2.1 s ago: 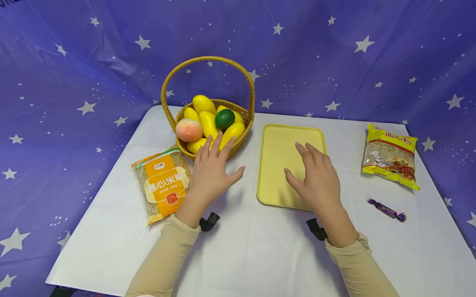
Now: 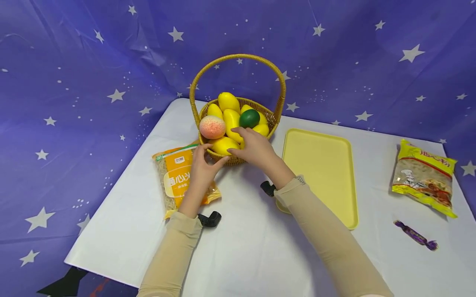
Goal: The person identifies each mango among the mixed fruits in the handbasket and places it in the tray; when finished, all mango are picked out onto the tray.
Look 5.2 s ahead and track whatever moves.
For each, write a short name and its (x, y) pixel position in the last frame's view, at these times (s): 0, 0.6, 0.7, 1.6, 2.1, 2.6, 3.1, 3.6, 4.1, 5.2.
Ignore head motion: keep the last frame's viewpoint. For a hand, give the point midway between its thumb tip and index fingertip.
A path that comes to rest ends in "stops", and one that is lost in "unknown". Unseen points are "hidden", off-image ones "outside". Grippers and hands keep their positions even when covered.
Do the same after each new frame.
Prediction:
yellow mango: (224, 146) (223, 145) (223, 145) (224, 145) (224, 145) (230, 142) (245, 137) (250, 136) (301, 137) (295, 140)
right hand: (229, 140) (224, 143) (224, 144) (224, 145) (225, 147) (231, 141) (247, 138) (253, 139) (302, 141) (296, 142)

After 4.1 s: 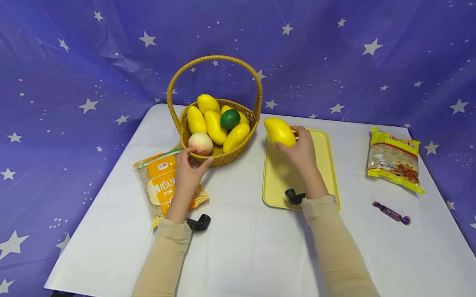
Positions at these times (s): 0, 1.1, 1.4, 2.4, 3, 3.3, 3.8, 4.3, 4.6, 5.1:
yellow mango: (280, 132) (274, 135) (274, 136) (270, 138) stops
yellow mango: (237, 138) (237, 138) (237, 138) (237, 138) (237, 138) (223, 137) stops
right hand: (282, 136) (277, 138) (277, 138) (261, 129) (238, 132) (235, 136) (233, 137) stops

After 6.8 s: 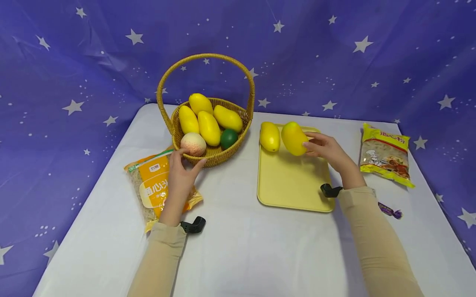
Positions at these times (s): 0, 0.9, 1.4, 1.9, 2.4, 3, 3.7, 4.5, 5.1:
right hand: (303, 139) (299, 137) (295, 133) (296, 133) (295, 130) (295, 128) (228, 122) (208, 122) (207, 122)

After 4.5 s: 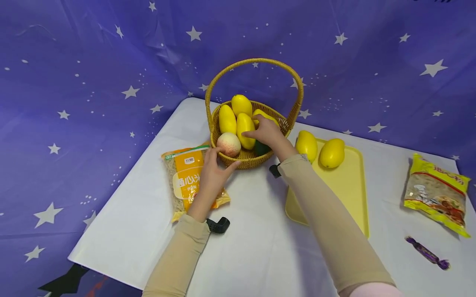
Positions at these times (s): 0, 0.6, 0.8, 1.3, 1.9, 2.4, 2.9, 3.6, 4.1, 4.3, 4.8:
yellow mango: (246, 130) (246, 131) (246, 131) (249, 123) (280, 125) (348, 142) (360, 157) (355, 160) (352, 161) stops
right hand: (247, 124) (246, 125) (246, 124) (247, 117) (280, 120) (350, 136) (365, 150) (358, 153) (355, 154) (351, 155) (351, 153)

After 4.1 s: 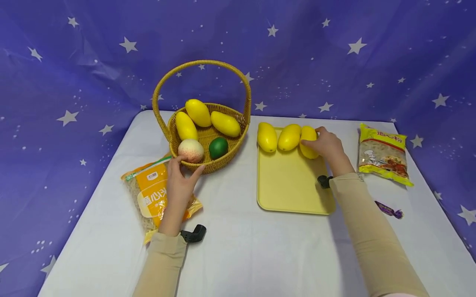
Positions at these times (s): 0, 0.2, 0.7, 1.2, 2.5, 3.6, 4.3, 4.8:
right hand: (310, 135) (307, 136) (307, 135) (305, 125) (225, 118) (222, 124) (222, 118) (237, 120)

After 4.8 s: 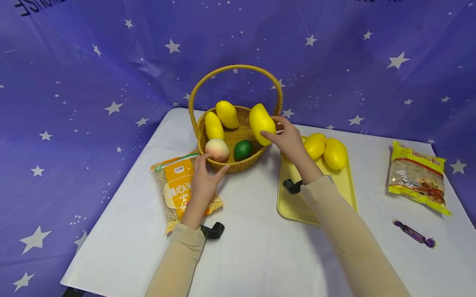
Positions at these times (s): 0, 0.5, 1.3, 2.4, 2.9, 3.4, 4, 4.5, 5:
yellow mango: (262, 124) (292, 162) (294, 180) stops
right hand: (265, 124) (296, 162) (299, 180) (299, 181) (303, 182) (307, 169) (260, 133) (227, 131) (219, 128)

